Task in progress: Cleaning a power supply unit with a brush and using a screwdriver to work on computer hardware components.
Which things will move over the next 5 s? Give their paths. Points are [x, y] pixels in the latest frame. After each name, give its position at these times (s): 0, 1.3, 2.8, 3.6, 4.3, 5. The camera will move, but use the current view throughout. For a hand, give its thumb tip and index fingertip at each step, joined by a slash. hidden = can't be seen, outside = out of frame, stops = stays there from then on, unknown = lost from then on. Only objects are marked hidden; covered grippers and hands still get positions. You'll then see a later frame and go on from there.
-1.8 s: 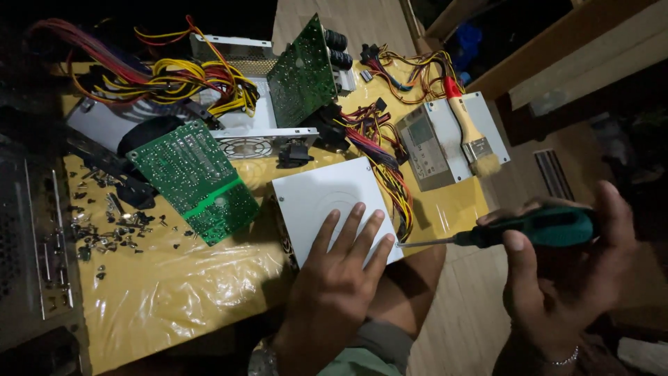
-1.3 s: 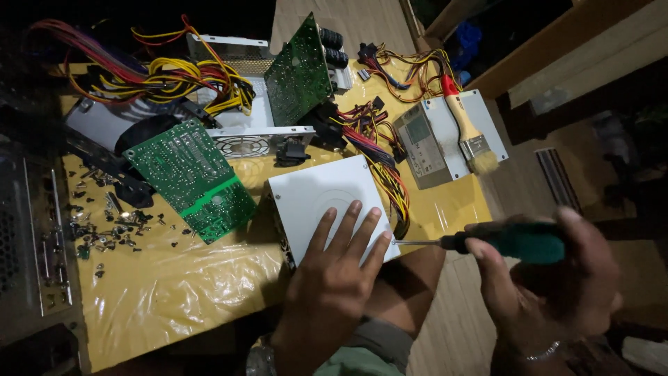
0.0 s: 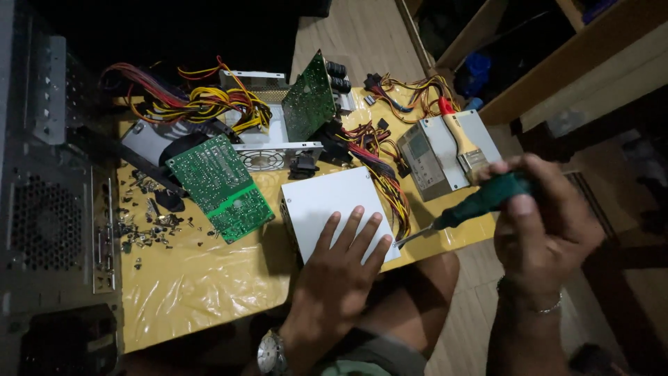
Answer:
left hand: [375, 264]/[388, 237] [392, 264]/[393, 236] [394, 262]/[394, 235] [398, 257]/[396, 240] [397, 253]/[395, 241] [390, 258]/[389, 239]
right hand: [517, 203]/[519, 171] [510, 212]/[515, 176] [519, 217]/[518, 176] [514, 217]/[526, 183] [516, 216]/[520, 174] [505, 208]/[503, 163]

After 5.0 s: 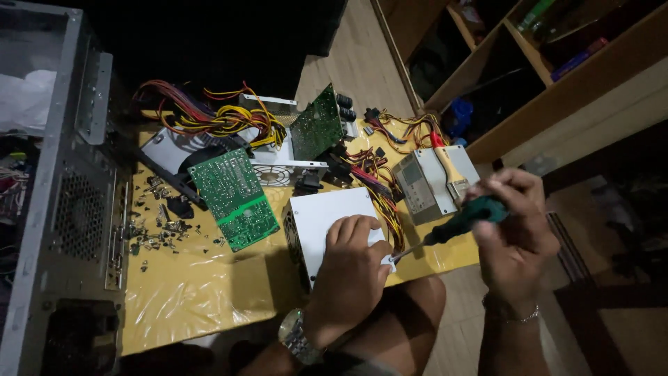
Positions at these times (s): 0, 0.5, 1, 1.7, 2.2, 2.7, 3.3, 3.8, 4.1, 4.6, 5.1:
green-handled screwdriver: [456, 225] [470, 222] [434, 241] [364, 245] [367, 270] [363, 257] [390, 271] [380, 284] [368, 268] [382, 248] [379, 249]
left hand: [390, 268]/[390, 251] [392, 245]/[392, 235] [237, 263]/[232, 251] [317, 316]/[289, 270] [319, 301]/[302, 265] stops
right hand: [494, 220]/[493, 183] [497, 224]/[523, 186] [474, 240]/[501, 201] [403, 242]/[422, 204] [401, 274]/[429, 234] [394, 258]/[425, 225] [397, 289]/[445, 249] [423, 296]/[420, 271] [406, 278]/[422, 239] [420, 241]/[445, 207] [409, 242]/[438, 207]

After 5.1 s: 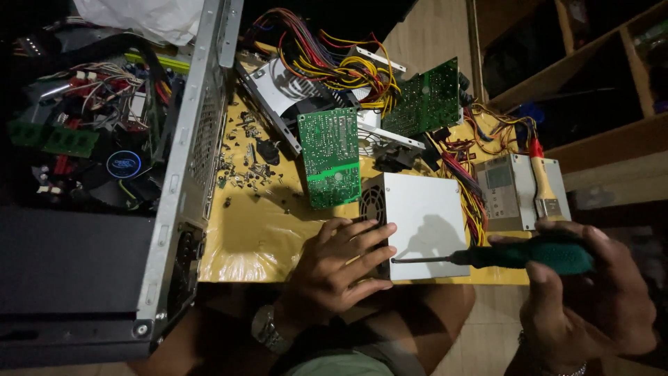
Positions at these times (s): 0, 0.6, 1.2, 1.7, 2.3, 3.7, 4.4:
green-handled screwdriver: [496, 256] [491, 276] [489, 249] [496, 245] [515, 177] [479, 153] [517, 149]
left hand: [395, 285]/[392, 249] [394, 284]/[394, 250] [398, 289]/[396, 253] [410, 294]/[398, 231] [427, 298]/[387, 175] [443, 303]/[401, 181] [405, 263]/[427, 174]
right hand: [541, 260]/[595, 232] [523, 298]/[492, 266] [543, 261]/[564, 210] [528, 254]/[569, 210] [556, 174]/[609, 132] [460, 129]/[525, 104] [507, 140]/[535, 88]

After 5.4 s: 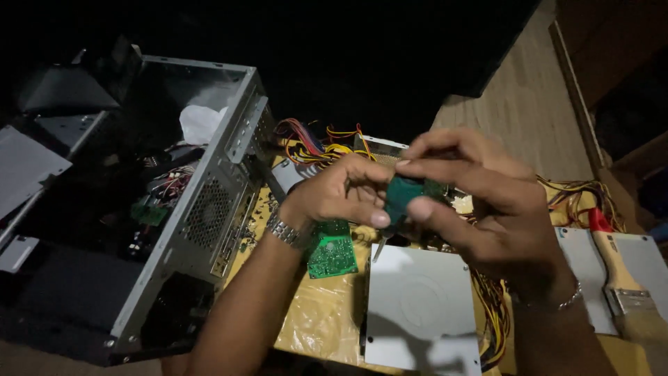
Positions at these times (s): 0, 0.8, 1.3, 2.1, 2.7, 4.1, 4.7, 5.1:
green-handled screwdriver: [397, 207] [397, 208] [398, 206] [397, 207] [391, 202] [426, 200] [524, 221] [541, 192]
left hand: [389, 230]/[413, 207] [393, 230]/[405, 208] [392, 225]/[405, 206] [400, 231]/[398, 211] [401, 241]/[404, 214] [368, 259]/[363, 260] [291, 270]/[293, 255] [462, 293]/[452, 257]
right hand: [417, 194]/[404, 170] [397, 198]/[399, 169] [406, 188]/[402, 161] [401, 199]/[395, 160] [389, 208]/[392, 163] [453, 181]/[470, 138] [535, 184]/[563, 128] [559, 164]/[573, 124]

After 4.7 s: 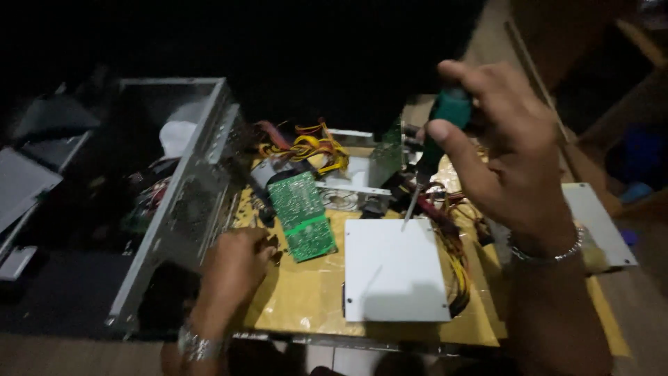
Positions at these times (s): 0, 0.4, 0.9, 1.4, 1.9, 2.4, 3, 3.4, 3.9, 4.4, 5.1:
green-handled screwdriver: [432, 151] [457, 136] [481, 161] [468, 165] [464, 168] [473, 160] stops
left hand: [272, 253]/[273, 240] [422, 246]/[412, 217] [428, 239]/[430, 213] [426, 241]/[424, 214] [425, 240]/[422, 218] [423, 241]/[422, 218] [425, 245]/[441, 211] stops
right hand: [435, 120]/[442, 71] [465, 111]/[471, 77] [499, 146]/[514, 109] [490, 151]/[507, 116] [488, 149]/[507, 114] [459, 135]/[495, 113] [479, 150]/[484, 112] [493, 137]/[489, 111] [487, 141]/[486, 106] [489, 139]/[492, 103] [493, 134]/[490, 105]

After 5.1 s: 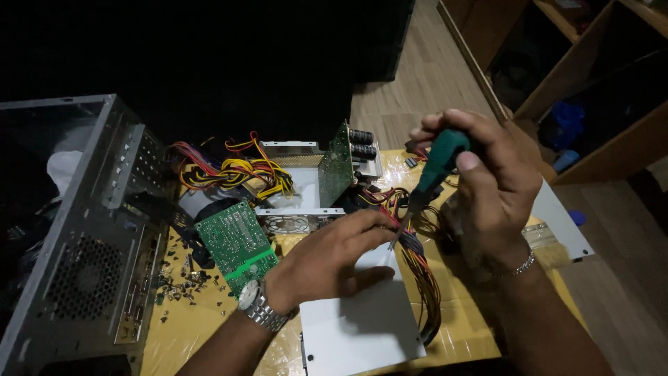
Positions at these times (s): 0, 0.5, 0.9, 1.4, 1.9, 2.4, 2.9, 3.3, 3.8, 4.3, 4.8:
green-handled screwdriver: [429, 183] [427, 196] [426, 195] [429, 195] [429, 194] [429, 192] [428, 202] [435, 195] [471, 183] [501, 178] [515, 174]
left hand: [390, 274]/[398, 238] [391, 275]/[395, 242] [391, 275]/[393, 243] [389, 274]/[394, 243] [389, 272]/[393, 243] [386, 273]/[394, 244] [391, 253]/[393, 246] [388, 240]/[386, 249] [384, 238]/[390, 239] [403, 248]/[391, 250] [410, 250]/[406, 238]
right hand: [453, 154]/[445, 119] [455, 181]/[439, 143] [462, 178]/[445, 143] [445, 187]/[443, 141] [442, 176]/[443, 138] [442, 180]/[442, 133] [445, 189]/[446, 142] [440, 168]/[461, 118] [505, 159]/[509, 114] [542, 126]/[552, 101] [557, 123]/[567, 97]

